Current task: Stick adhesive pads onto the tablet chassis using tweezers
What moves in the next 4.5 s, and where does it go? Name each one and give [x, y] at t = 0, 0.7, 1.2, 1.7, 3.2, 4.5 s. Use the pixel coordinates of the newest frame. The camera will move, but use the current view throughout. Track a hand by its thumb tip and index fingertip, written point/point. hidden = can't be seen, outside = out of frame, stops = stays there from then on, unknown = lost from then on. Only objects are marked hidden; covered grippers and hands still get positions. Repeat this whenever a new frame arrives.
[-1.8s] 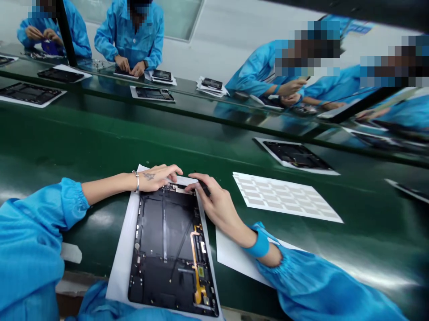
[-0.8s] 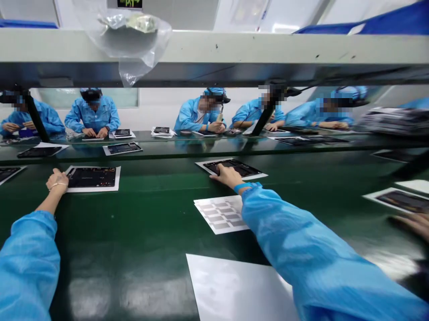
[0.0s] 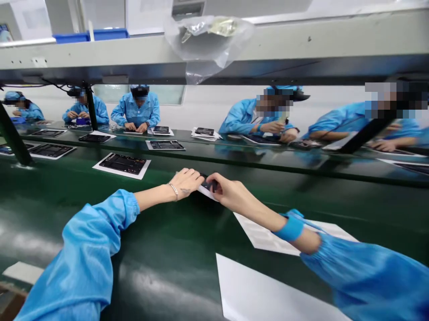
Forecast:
black tablet chassis on white liner: [208, 185] [184, 270] [184, 270] [184, 270] [178, 293] [176, 292]
black tweezers: hidden outside outside outside [283, 240] [203, 213]
long white backing sheet with few adhesive pads: [271, 294] [321, 317] [292, 278] [284, 272] [307, 292] [307, 292]
left hand: [193, 188]/[201, 182] outside outside outside [171, 220]/[174, 219] [171, 231]/[179, 233]
right hand: [216, 191]/[207, 183] outside outside outside [276, 229]/[264, 239] [191, 210]/[202, 227]

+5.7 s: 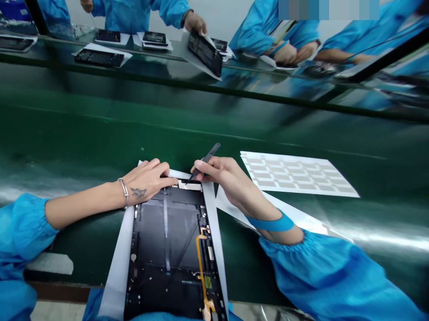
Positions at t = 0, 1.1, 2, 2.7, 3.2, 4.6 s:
black tweezers: [206, 160] [203, 178] [220, 209] [242, 173] [210, 177] [252, 167]
left hand: [162, 182]/[175, 184] [162, 183]/[172, 182] [168, 184]/[179, 185] [168, 185]/[186, 184] [157, 184]/[175, 186] [173, 179]/[177, 180]
right hand: [190, 161]/[196, 174] [189, 179]/[183, 184] [204, 201]/[194, 195] [227, 172]/[218, 175] [199, 177]/[191, 181] [235, 167]/[223, 171]

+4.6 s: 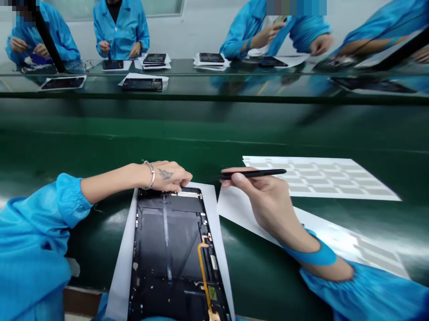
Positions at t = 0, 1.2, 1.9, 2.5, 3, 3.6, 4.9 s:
black tablet chassis on white liner: [174, 255] [165, 279] [161, 294] [130, 114] [107, 110] stops
black tablet chassis on white liner: hidden hidden hidden hidden hidden [341, 109] [181, 256]
black tweezers: [249, 174] [199, 192] [193, 204] [241, 175] [210, 158] hidden outside
left hand: [176, 188]/[180, 189] [157, 185]/[170, 173] [160, 184]/[157, 186] [105, 113]/[99, 109] [144, 158]/[146, 141] [157, 169]/[163, 157] outside/[192, 315]
right hand: [232, 174]/[223, 178] [188, 193]/[176, 186] [187, 203]/[174, 199] [227, 172]/[219, 160] [197, 170]/[190, 161] [294, 119]/[305, 109] outside

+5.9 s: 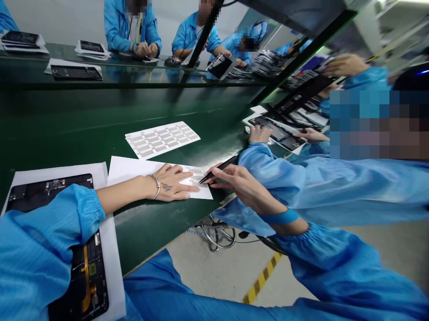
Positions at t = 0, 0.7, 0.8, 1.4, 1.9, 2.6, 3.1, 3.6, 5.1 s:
black tablet chassis on white liner: [70, 250] [70, 250] [70, 250] [70, 250] [52, 286] [56, 274] [56, 276] [56, 278] [55, 274]
black tweezers: [219, 169] [214, 167] [214, 168] [160, 166] [83, 163] [81, 167] [79, 169] stops
long white backing sheet with few adhesive pads: [160, 177] [160, 176] [160, 176] [167, 186] [147, 185] stops
left hand: [189, 196]/[198, 191] [189, 196]/[198, 192] [188, 197]/[198, 192] [181, 198]/[191, 187] [55, 192]/[59, 190] [53, 205]/[65, 202] [56, 205]/[68, 202] [56, 206]/[68, 203] [53, 209]/[67, 203]

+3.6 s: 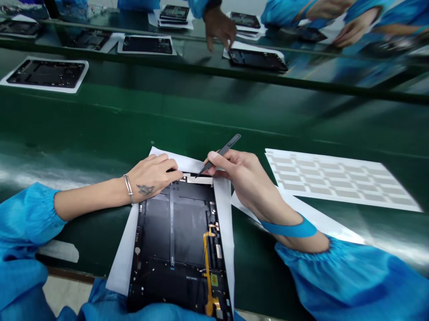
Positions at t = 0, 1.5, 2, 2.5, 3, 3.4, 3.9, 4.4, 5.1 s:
black tweezers: [219, 155] [217, 154] [217, 153] [216, 152] [216, 155] [215, 163] [211, 168] [228, 160] [245, 164]
right hand: [205, 152]/[211, 170] [204, 151]/[209, 168] [202, 151]/[208, 168] [201, 150]/[208, 168] [203, 154]/[204, 168] [201, 163]/[197, 172] [198, 169]/[193, 175] [217, 161]/[209, 168] [232, 162]/[224, 171]

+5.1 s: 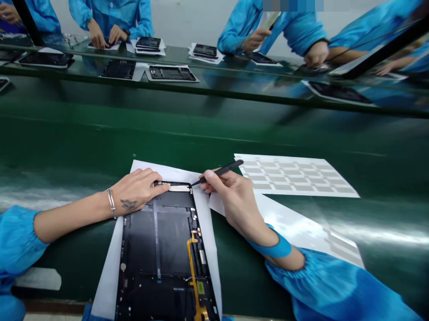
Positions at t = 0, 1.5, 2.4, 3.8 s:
black tablet chassis on white liner: [165, 254] [165, 260] stops
black tweezers: [216, 173] [200, 183] [227, 181] [190, 196]
left hand: [151, 190]/[167, 187] [152, 190]/[166, 192] [167, 188]/[168, 187] [157, 186]/[175, 176]
right hand: [204, 172]/[201, 180] [187, 185]/[183, 190] [210, 183]/[205, 184] [180, 195]/[169, 188]

